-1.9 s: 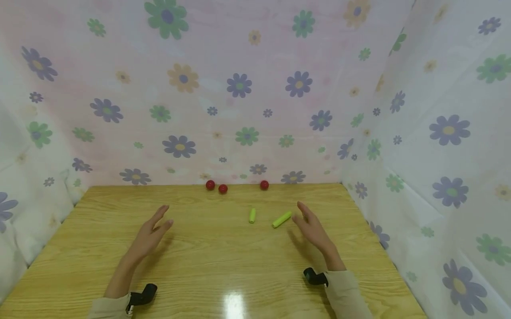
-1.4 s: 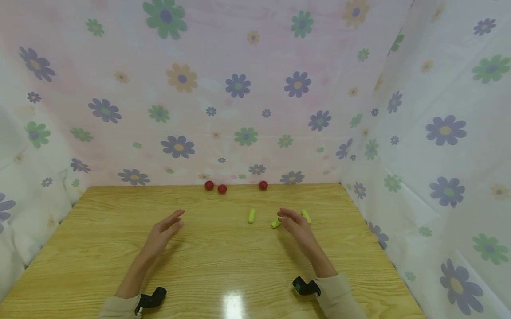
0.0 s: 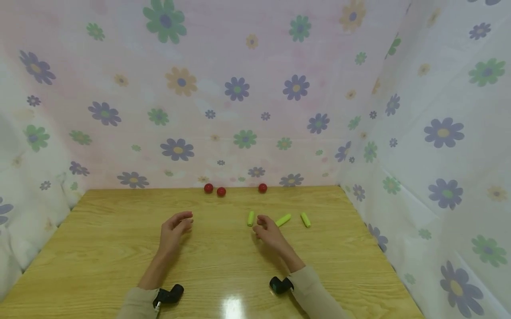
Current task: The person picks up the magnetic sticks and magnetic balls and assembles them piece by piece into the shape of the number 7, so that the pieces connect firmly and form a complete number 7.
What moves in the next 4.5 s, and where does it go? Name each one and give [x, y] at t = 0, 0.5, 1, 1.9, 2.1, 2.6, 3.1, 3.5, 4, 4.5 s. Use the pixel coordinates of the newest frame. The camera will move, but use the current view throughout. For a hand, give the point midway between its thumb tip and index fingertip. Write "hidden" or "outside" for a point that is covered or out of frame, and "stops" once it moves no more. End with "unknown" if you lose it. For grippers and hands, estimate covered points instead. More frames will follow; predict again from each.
lime green magnetic stick: [251, 218] [251, 218] [251, 216] [250, 217] [250, 217] [251, 218] [251, 218] [251, 219] [250, 219] [171, 313]
red magnetic ball: [208, 188] [208, 188] [208, 188] [208, 188] [208, 188] [210, 190] [208, 189] [205, 194] [206, 199] [208, 203]
left hand: [194, 217] [196, 209] [199, 203] [207, 186] [209, 184] [213, 188] [213, 190] [209, 193] [210, 198] [211, 203]

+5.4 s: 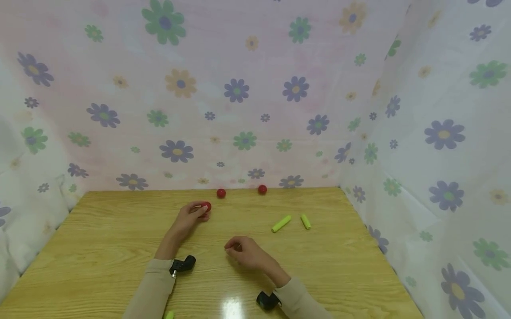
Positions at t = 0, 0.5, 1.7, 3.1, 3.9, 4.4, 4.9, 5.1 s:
red magnetic ball: [206, 206] [203, 214] [198, 222] stops
left hand: [210, 205] [208, 213] [201, 221] stops
right hand: [230, 252] [220, 268] [186, 304] [172, 315] [170, 317] [173, 318] [178, 313] [183, 307]

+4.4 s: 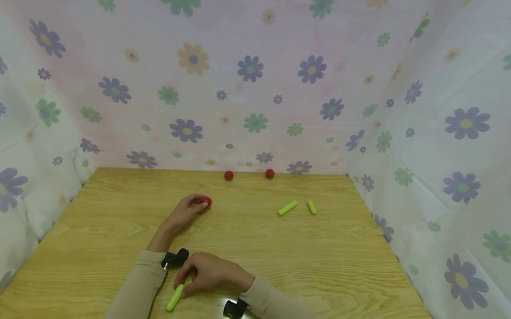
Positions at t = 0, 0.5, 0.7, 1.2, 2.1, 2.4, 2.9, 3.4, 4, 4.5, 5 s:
lime green magnetic stick: [176, 297] [180, 291] [184, 285] [205, 266] [231, 223] [233, 214] [239, 204] [241, 200] [240, 197] stops
red magnetic ball: [207, 202] [206, 202] [207, 202] [206, 202] [208, 203] [211, 202] [217, 199] [226, 197] stops
left hand: [211, 201] [210, 201] [210, 201] [210, 202] [211, 201] [214, 201] [221, 199] [231, 196] stops
right hand: [182, 292] [186, 287] [191, 282] [210, 264] [237, 223] [241, 213] [246, 204] [249, 199] stops

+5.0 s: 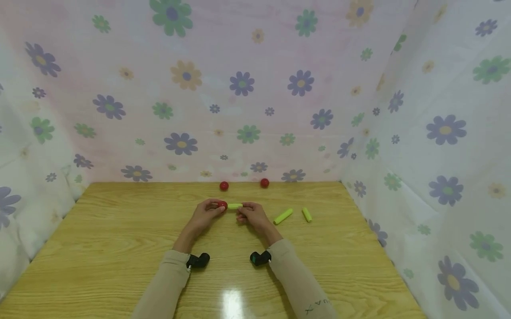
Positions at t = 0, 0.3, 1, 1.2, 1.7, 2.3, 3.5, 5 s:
right hand: [243, 207] [244, 207] [243, 208] [244, 208] [244, 210] [245, 222] [277, 237] [287, 218]

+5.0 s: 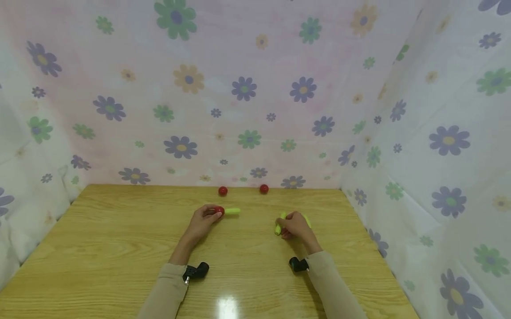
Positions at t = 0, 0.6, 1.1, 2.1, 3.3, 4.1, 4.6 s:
right hand: [286, 225] [289, 221] [289, 221] [287, 221] [280, 205] [274, 190] [270, 188]

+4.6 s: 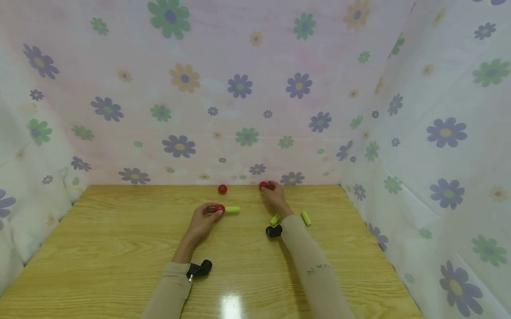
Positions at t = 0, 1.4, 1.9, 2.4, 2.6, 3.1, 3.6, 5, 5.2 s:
red magnetic ball: [263, 186] [268, 187] [266, 190] [263, 194] [259, 198] [254, 204] [244, 209] stops
right hand: [269, 185] [273, 185] [272, 188] [268, 192] [264, 195] [258, 200] [248, 207] stops

